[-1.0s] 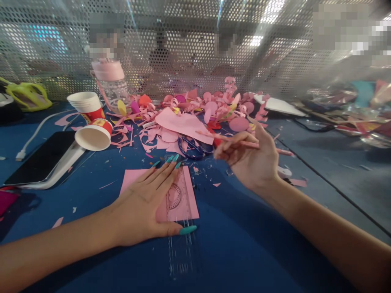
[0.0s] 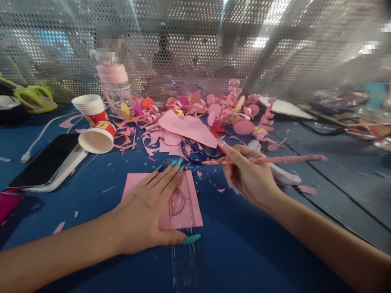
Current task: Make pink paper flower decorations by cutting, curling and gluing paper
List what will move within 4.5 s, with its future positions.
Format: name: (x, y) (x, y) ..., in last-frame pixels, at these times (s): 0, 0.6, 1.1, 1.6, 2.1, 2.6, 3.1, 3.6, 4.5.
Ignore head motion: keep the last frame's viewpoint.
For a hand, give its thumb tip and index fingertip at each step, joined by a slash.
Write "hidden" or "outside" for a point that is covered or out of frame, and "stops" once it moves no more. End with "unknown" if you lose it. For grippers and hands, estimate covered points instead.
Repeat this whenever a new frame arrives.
pink pencil: (263, 160) (257, 156) (255, 155) (255, 153) (252, 154) (244, 165) (239, 171) (241, 180) (260, 191)
right hand: (225, 146)/(234, 164) (221, 147)/(227, 155) (222, 148)/(226, 156) (223, 145)/(227, 157) (223, 145)/(224, 158) (203, 161)/(208, 170) (198, 167)/(204, 175) (197, 172)/(206, 181) (200, 183)/(214, 196)

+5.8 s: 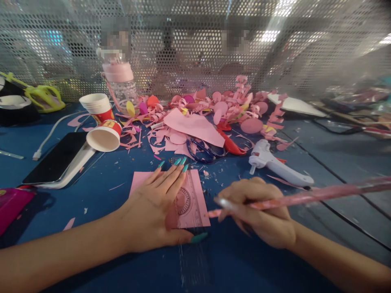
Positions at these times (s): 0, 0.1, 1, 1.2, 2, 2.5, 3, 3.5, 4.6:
pink pencil: (302, 198) (295, 200) (260, 193) (260, 192) (249, 199) (259, 187) (245, 205) (247, 197) (211, 161)
clear plastic ruler: (189, 218) (188, 218) (182, 218) (182, 218) (182, 217) (185, 252) (177, 241) (123, 207) (148, 209)
square pink paper sheet: (168, 199) (168, 199) (168, 199) (168, 199) (168, 199) (166, 233) (162, 221) (116, 194) (134, 194)
left hand: (196, 242)/(187, 173) (194, 241)/(186, 174) (188, 239)/(184, 174) (186, 238)/(185, 174) (187, 237)/(183, 172) (190, 291)/(188, 201) (181, 261)/(175, 187) (124, 219)/(133, 169) (154, 232)/(156, 170)
right hand: (221, 200)/(241, 222) (221, 182)/(226, 198) (214, 164)/(204, 168) (215, 163)/(205, 167) (203, 177)/(203, 170) (217, 159)/(216, 164) (204, 200)/(202, 182) (211, 178)/(201, 171) (180, 143)/(176, 151)

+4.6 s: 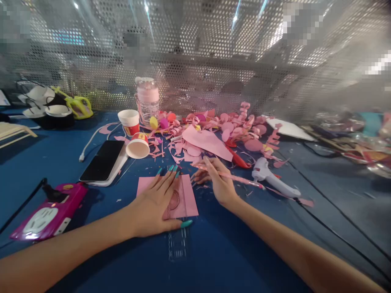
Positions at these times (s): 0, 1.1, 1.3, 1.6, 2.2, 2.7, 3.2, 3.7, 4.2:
pink pencil: (229, 176) (226, 167) stops
right hand: (206, 160)/(199, 165) (209, 157)/(206, 168) stops

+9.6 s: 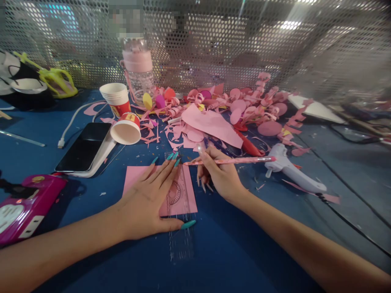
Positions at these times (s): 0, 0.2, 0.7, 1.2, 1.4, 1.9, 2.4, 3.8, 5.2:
pink pencil: (230, 161) (230, 161) (229, 162) (229, 164) (229, 165) (229, 165) (230, 166) (244, 184) (220, 168)
right hand: (200, 150)/(203, 164) (199, 150)/(203, 164) (199, 150)/(202, 165) (198, 150)/(201, 166) (198, 150)/(202, 166) (199, 150)/(201, 166) (199, 150)/(201, 166) (198, 175)/(208, 197) (191, 166)/(203, 187)

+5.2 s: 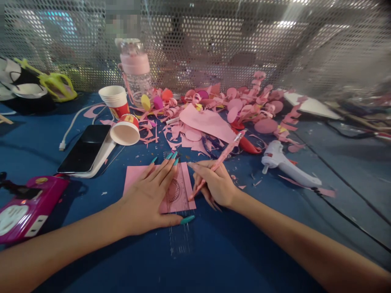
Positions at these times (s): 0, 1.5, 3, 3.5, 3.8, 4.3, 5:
pink pencil: (217, 164) (234, 164) (212, 174) (213, 174) (213, 176) stops
right hand: (189, 164)/(201, 184) (202, 149)/(200, 170) (183, 167)/(194, 157) (185, 164)/(196, 156) (191, 161)/(192, 157) (192, 161)/(190, 158) (194, 163)/(190, 159)

